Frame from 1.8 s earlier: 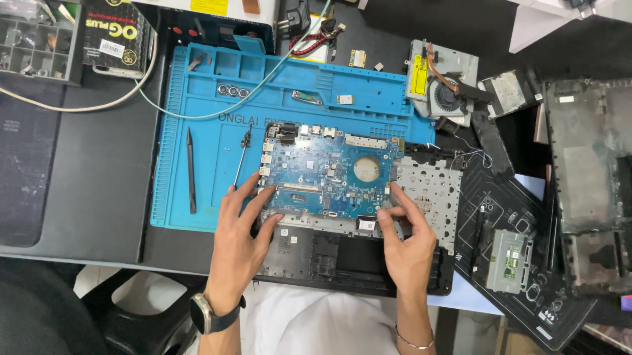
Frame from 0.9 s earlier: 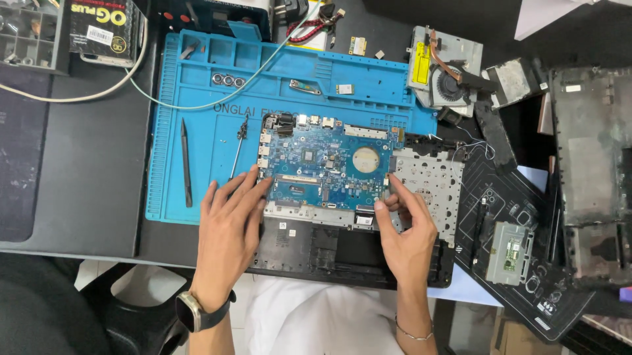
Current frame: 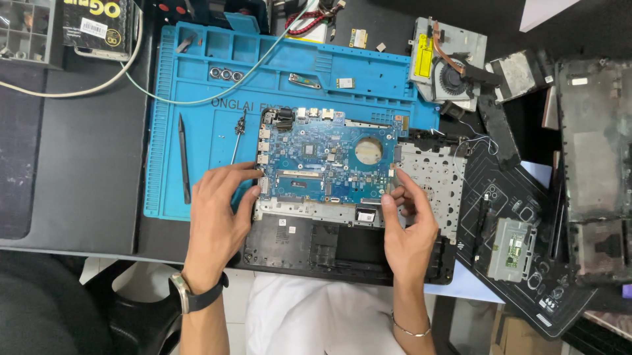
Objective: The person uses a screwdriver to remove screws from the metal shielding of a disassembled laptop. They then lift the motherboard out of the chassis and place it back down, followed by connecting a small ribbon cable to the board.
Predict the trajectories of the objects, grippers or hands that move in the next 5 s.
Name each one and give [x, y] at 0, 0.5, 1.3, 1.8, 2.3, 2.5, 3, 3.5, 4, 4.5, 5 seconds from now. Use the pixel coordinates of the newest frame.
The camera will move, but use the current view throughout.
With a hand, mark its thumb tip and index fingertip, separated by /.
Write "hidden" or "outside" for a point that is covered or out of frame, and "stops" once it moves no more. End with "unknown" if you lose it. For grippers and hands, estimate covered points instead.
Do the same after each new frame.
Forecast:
left hand: [257, 188]/[257, 173] [251, 189]/[258, 174] [236, 184]/[251, 166] [238, 186]/[253, 168] [255, 188]/[255, 167] [269, 204]/[256, 166] [271, 203]/[256, 169] [267, 200]/[258, 178] [263, 199]/[255, 176] [262, 199]/[254, 175] [246, 192]/[251, 177]
right hand: [384, 198]/[399, 174] [389, 197]/[400, 176] [387, 195]/[399, 174] [390, 194]/[400, 172] [384, 192]/[394, 172] [383, 193]/[395, 169] [382, 191]/[390, 168] [380, 191]/[388, 169] [378, 193]/[386, 171] stops

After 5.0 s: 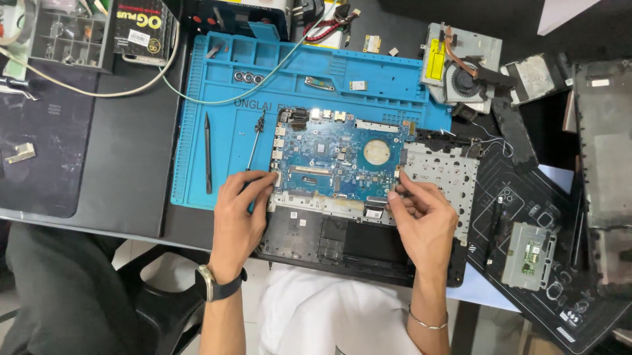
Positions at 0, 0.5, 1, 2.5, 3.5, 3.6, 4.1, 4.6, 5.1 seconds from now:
left hand: [269, 188]/[274, 174] [269, 190]/[273, 178] [271, 190]/[275, 178] [274, 185]/[269, 166] [273, 185]/[268, 169] [277, 184]/[269, 170] [282, 183]/[271, 169] [287, 180]/[282, 163] [279, 183]/[281, 162]

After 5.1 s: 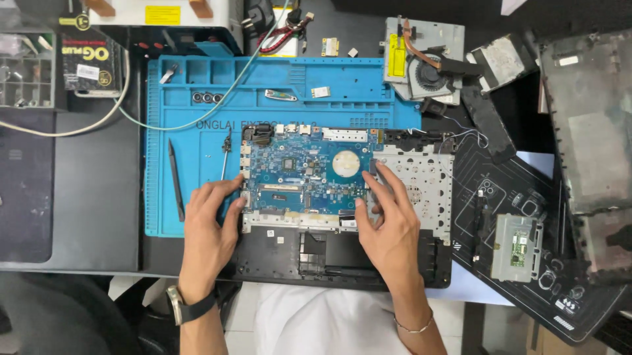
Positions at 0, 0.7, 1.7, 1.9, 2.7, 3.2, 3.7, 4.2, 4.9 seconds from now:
left hand: [242, 200]/[241, 177] [253, 217]/[252, 192] [360, 184]/[354, 146] [357, 183]/[354, 147] [316, 189]/[294, 153] [303, 192]/[293, 156] [256, 136]/[258, 126] [251, 145]/[257, 135] [253, 145]/[253, 139]
right hand: [357, 203]/[365, 175] [351, 208]/[362, 179] [365, 200]/[369, 179] [369, 192]/[372, 169] [366, 191]/[372, 159] [301, 176]/[295, 140] [285, 173]/[280, 153] [282, 173]/[281, 156] [283, 176]/[269, 151]

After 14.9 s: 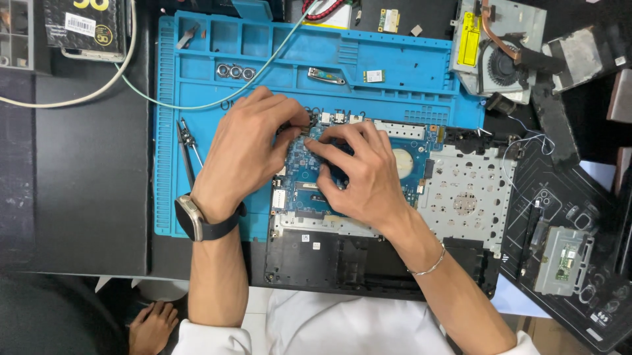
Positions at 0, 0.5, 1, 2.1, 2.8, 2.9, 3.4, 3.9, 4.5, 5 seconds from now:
left hand: [296, 133]/[299, 123] [292, 130]/[301, 123] [292, 128]/[299, 123] [285, 128]/[294, 122] [293, 134]/[292, 103] [293, 134]/[291, 103] [292, 137]/[289, 107] [293, 134]/[287, 109] [278, 133]/[292, 123] [284, 145]/[296, 126]
right hand: [325, 167]/[311, 145] [325, 168]/[309, 146] [324, 168]/[310, 146] [326, 169]/[311, 129] stops

